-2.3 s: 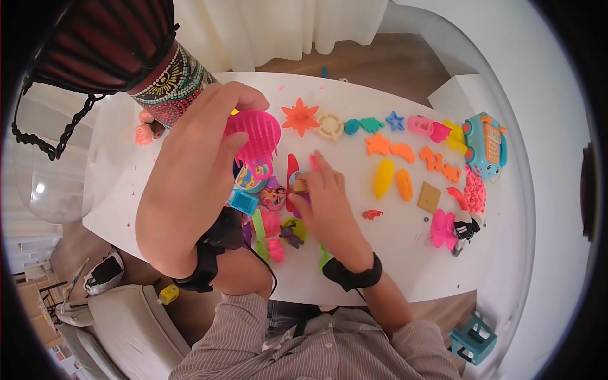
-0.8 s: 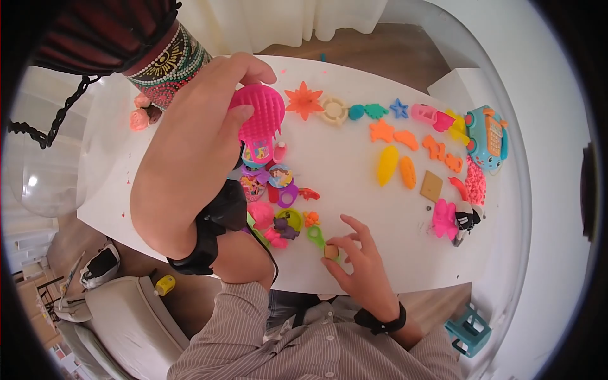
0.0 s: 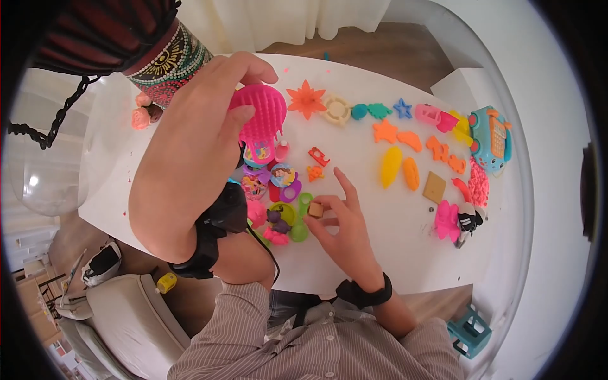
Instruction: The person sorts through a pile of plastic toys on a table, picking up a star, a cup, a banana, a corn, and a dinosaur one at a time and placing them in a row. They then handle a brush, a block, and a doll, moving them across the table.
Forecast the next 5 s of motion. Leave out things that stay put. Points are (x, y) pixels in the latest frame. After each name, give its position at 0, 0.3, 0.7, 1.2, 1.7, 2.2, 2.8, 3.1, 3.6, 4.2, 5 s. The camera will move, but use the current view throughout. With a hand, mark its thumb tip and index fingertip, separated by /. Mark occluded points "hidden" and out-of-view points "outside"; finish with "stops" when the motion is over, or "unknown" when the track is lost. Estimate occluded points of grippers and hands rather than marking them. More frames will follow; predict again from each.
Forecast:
pink hairbrush: (261, 119) (263, 119) (267, 119) (284, 127) (382, 193) (352, 217) (356, 229) (356, 225) (360, 215) stops
small wooden cube: (315, 209) (298, 200) (285, 204) (365, 222) (403, 227) (406, 227) (402, 226) (403, 226) (405, 224) (405, 222) (409, 226)
small flat red toy: (319, 157) (305, 153) (290, 144) stops
small orange toy: (314, 173) (312, 174) (300, 181) stops
light green plastic scoop: (302, 217) (295, 220) (279, 217) (284, 227) stops
right hand: (306, 221)/(313, 204) (292, 210)/(298, 191) (279, 217)/(284, 196) (360, 230)/(367, 214) (394, 226)/(403, 219) (391, 230)/(406, 222) (394, 231)/(407, 219) (397, 233)/(407, 220) (398, 232)/(408, 217) (399, 231)/(409, 215) (405, 234)/(409, 220)

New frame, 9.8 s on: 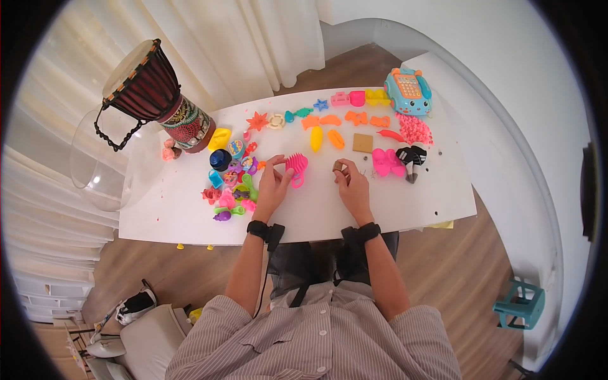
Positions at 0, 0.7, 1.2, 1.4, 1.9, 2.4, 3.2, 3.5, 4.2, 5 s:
pink hairbrush: (297, 167) (295, 170) (297, 171) (296, 171) (297, 173) (297, 170) (298, 170) (300, 171) (301, 174) (336, 191)
left hand: (292, 172)/(281, 156) (288, 177)/(285, 158) (284, 176)/(290, 162) (282, 175)/(287, 160) (291, 181)/(288, 159) (295, 179)/(288, 158) (282, 167)/(285, 160) (288, 169)/(287, 159) (294, 184)/(298, 165) (325, 199)/(331, 183)

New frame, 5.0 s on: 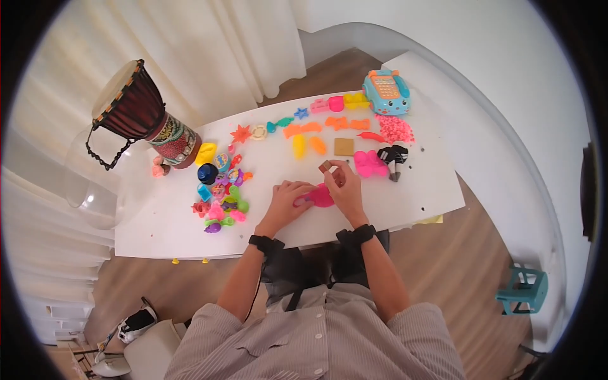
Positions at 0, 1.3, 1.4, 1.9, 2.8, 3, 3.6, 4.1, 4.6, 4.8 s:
pink hairbrush: (320, 196) (386, 204) (387, 204) (394, 202) (405, 200) stops
small wooden cube: (325, 166) (394, 180) (396, 181) (402, 179) (360, 190) (339, 190) hidden hidden (223, 137) (227, 140)
left hand: (310, 204)/(314, 188) (367, 212)/(370, 202) (367, 212)/(369, 202) (376, 212)/(376, 203) (362, 200)/(363, 184) (341, 198)/(342, 185) (245, 182)/(242, 175) (221, 143)/(219, 140) (228, 141)/(224, 136) (232, 144)/(218, 138)
right hand: (325, 174)/(329, 164) (395, 185)/(398, 182) (395, 185)/(398, 183) (401, 183)/(406, 181) (365, 195)/(358, 195) (358, 197)/(352, 196) (315, 197)/(312, 196) (318, 193)/(317, 191) stops

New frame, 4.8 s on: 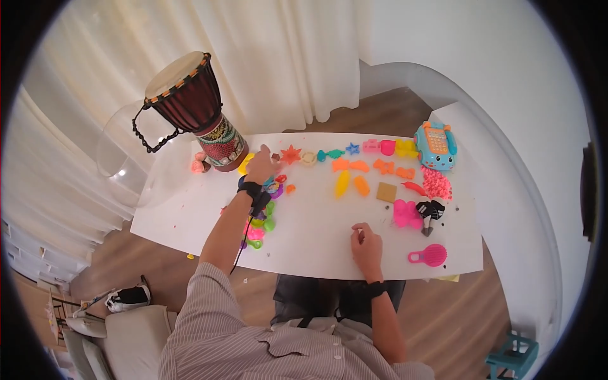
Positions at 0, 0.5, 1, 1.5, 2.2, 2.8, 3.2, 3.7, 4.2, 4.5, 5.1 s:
small pink and white toy: (283, 171) (295, 180) (309, 190) (365, 219) (380, 209) stops
round blue princess disc: hidden hidden hidden hidden hidden hidden (273, 188) (218, 190) (219, 193) (223, 195) (226, 198)
left hand: (280, 162)/(267, 153) (275, 168)/(270, 168) (307, 195)/(300, 191) (364, 223)/(361, 220) (373, 216)/(375, 207) (277, 197)/(273, 185) (277, 194)/(271, 183) (225, 193)/(219, 181) (222, 196)/(217, 191) (224, 193)/(220, 195) (269, 197)/(267, 184)
right hand: (355, 232)/(355, 229) (356, 232)/(355, 230) (355, 232)/(356, 229) (370, 231)/(369, 230) (372, 230)/(371, 227) (368, 231)/(366, 230) stops

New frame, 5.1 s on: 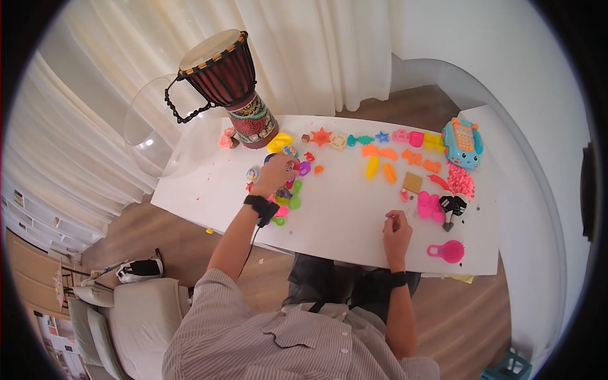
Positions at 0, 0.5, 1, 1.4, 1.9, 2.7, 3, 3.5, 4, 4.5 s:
small flat red toy: (309, 156) (309, 156) (309, 156) (309, 156) (320, 165) (340, 183) (368, 204) (374, 209) (373, 206) (349, 191)
small orange toy: (318, 169) (318, 169) (318, 169) (318, 169) (320, 168) (346, 185) (377, 207) (378, 213) (359, 229) (355, 230)
left hand: (297, 175)/(296, 163) (300, 173)/(297, 165) (301, 171)/(295, 157) (300, 175)/(301, 159) (320, 174)/(319, 156) (341, 187)/(345, 181) (371, 209)/(376, 201) (372, 213)/(377, 203) (374, 207)/(373, 200) (346, 194)/(350, 181)
right hand: (389, 218)/(388, 217) (389, 219)/(389, 217) (389, 219)/(389, 217) (389, 219)/(388, 217) (389, 218)/(389, 217) (390, 218)/(389, 216) (383, 216)/(388, 207) (381, 219)/(384, 210) (379, 220)/(383, 208) (360, 233)/(361, 227)

